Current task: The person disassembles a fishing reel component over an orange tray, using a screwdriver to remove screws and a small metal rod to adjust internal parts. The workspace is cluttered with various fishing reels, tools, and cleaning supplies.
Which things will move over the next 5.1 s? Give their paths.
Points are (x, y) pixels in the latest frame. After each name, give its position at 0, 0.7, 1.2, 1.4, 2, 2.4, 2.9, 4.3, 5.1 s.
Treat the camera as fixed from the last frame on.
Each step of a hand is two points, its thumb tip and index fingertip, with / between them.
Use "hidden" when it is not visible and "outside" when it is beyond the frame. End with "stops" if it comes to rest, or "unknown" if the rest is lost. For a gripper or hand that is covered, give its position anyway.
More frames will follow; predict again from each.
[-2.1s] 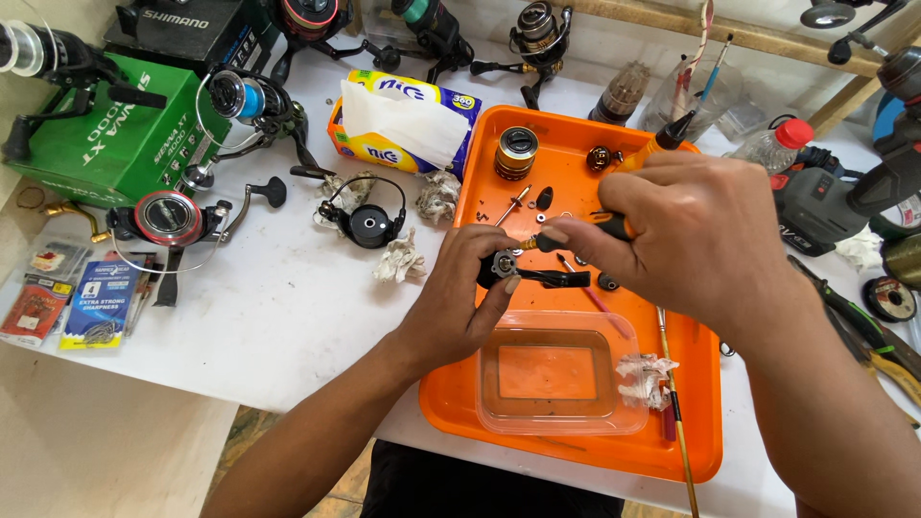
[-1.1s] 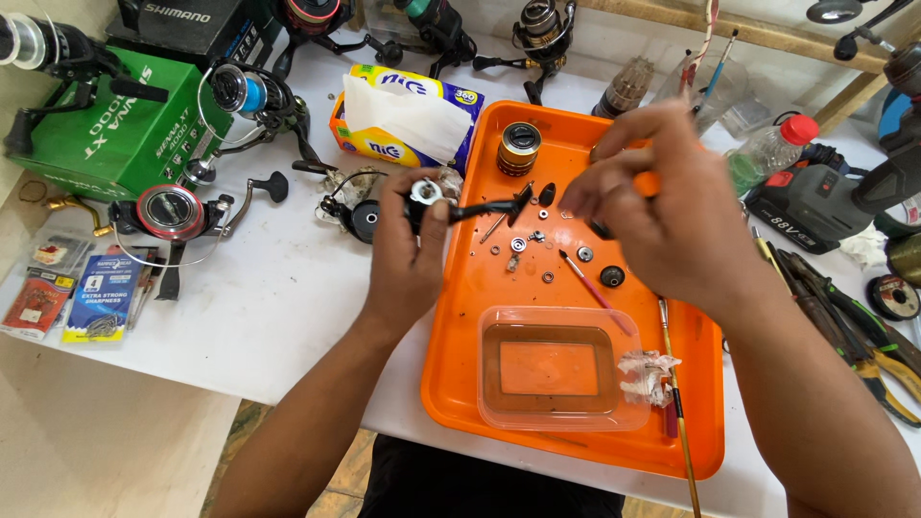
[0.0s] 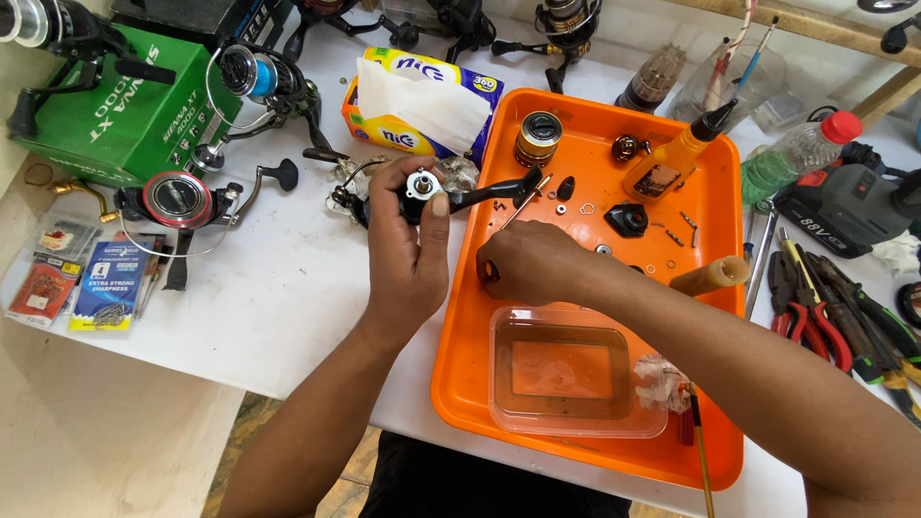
black fishing reel body: (436, 196) (526, 235) (596, 256) (594, 264) (590, 266) (588, 262) (586, 250) (595, 271) (594, 272)
black and orange screwdriver: (489, 270) (650, 256) (691, 252) (683, 246) (670, 234) (666, 227) (752, 239) (691, 224) (683, 227)
left hand: (433, 198)/(427, 161) (531, 246)/(524, 204) (624, 271)/(625, 239) (621, 272)/(618, 250) (612, 276)/(608, 249) (606, 271)/(609, 242) (590, 256)/(594, 223) (594, 273)/(619, 232) (593, 273)/(620, 234)
right hand: (485, 287)/(496, 282) (598, 266)/(590, 260) (620, 266)/(616, 254) (614, 259)/(609, 249) (606, 264)/(613, 246) (601, 253)/(629, 233) (769, 199)/(727, 199) (702, 225)/(703, 199) (696, 230)/(690, 206)

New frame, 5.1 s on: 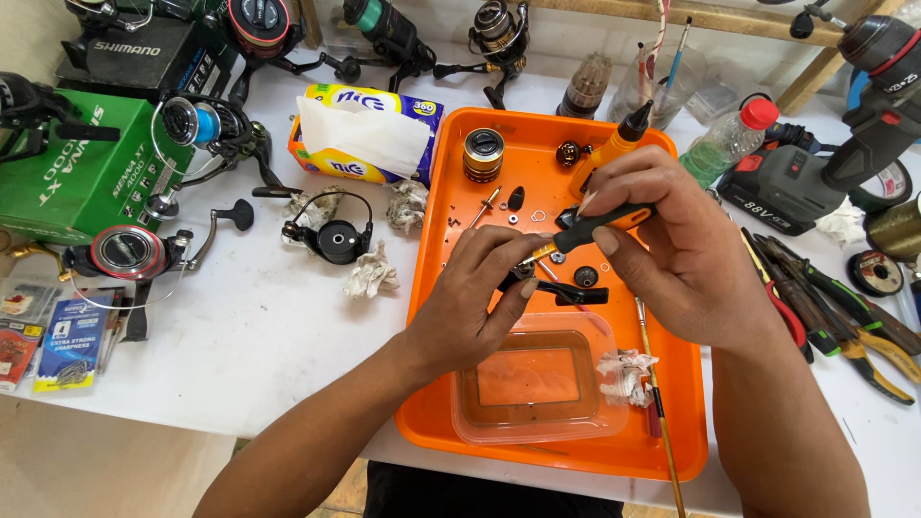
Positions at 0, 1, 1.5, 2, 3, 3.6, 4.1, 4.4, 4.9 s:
black and orange screwdriver: (591, 229) (597, 262) (591, 268) (588, 262) (579, 249) (584, 253) (583, 245) (626, 231) (594, 238)
left hand: (528, 280)/(548, 239) (527, 283)/(546, 244) (526, 282)/(544, 243) (526, 278)/(537, 241) (521, 271)/(532, 242) (521, 269)/(531, 238) (520, 269)/(532, 236) (520, 276)/(522, 225) (517, 279)/(523, 243)
right hand: (604, 230)/(594, 208) (588, 282)/(589, 248) (586, 275)/(651, 265) (602, 265)/(657, 261) (602, 259)/(612, 205) (577, 257)/(652, 254) (586, 243)/(610, 233) (638, 231)/(658, 225) (609, 248)/(607, 224)

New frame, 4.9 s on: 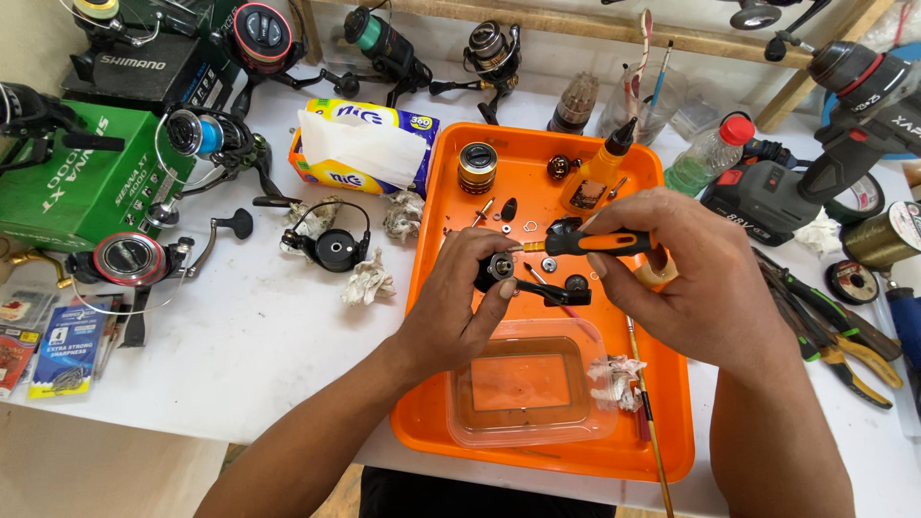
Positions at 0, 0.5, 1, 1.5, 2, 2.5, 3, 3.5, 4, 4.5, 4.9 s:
right hand: (597, 254)/(594, 231) (599, 253)/(600, 229) (602, 255)/(601, 229) (594, 262)/(602, 229) (601, 254)/(625, 228) (608, 256)/(621, 236) (607, 256)/(618, 232) (606, 252)/(624, 231) (592, 256)/(621, 231) (604, 264)/(612, 227) (592, 270)/(582, 242)

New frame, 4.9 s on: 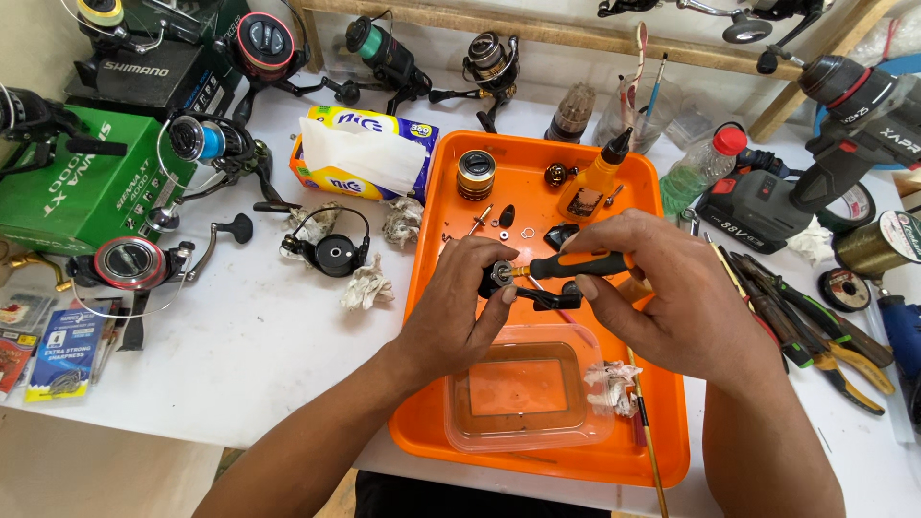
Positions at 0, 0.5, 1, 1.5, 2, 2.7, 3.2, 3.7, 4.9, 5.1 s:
black and orange screwdriver: (568, 266) (570, 269) (570, 275) (569, 276) (575, 285) (568, 278) (566, 280) (582, 257) (584, 272) (585, 275)
right hand: (588, 277)/(578, 249) (595, 279)/(580, 252) (584, 289)/(574, 259) (590, 291)/(586, 241) (576, 308)/(611, 273) (574, 284)/(586, 256) (564, 283)/(616, 278) (595, 265)/(596, 232) (601, 282)/(587, 259) (585, 289)/(599, 258)

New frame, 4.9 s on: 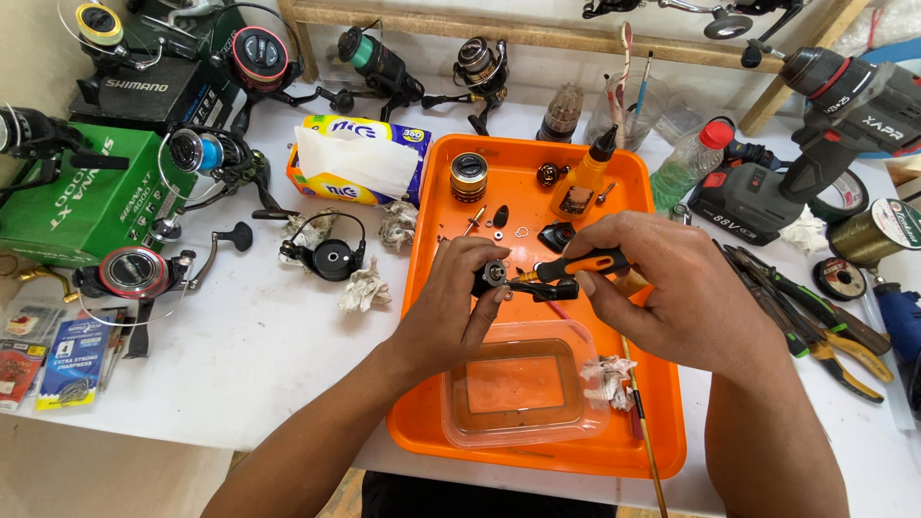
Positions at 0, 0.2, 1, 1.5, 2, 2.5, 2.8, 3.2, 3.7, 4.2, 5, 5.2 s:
right hand: (586, 275)/(572, 254) (572, 283)/(585, 253) (582, 264)/(589, 239) (565, 258)/(627, 260) (569, 275)/(625, 268) (569, 262)/(606, 254) (575, 261)/(612, 248) (589, 258)/(599, 238) (567, 275)/(588, 253) (578, 266)/(579, 238) (569, 279)/(580, 233) (562, 280)/(614, 254)

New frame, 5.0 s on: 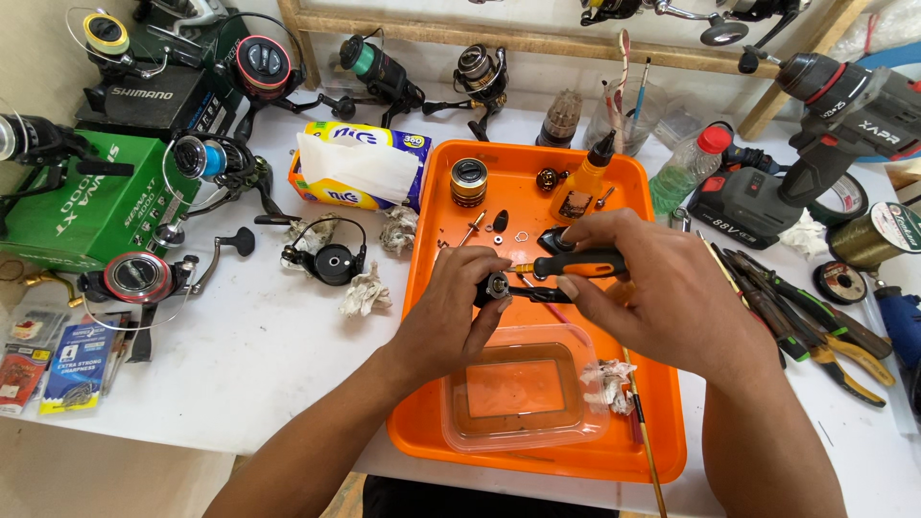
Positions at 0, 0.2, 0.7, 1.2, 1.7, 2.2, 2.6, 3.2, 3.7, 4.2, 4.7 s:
right hand: (567, 283)/(577, 237) (560, 284)/(611, 258) (569, 267)/(627, 267) (576, 250)/(622, 270) (585, 253)/(597, 238) (583, 250)/(608, 240) (567, 256)/(595, 244) (567, 265)/(568, 248) (565, 267)/(566, 244) (558, 284)/(574, 252) (557, 291)/(582, 254)

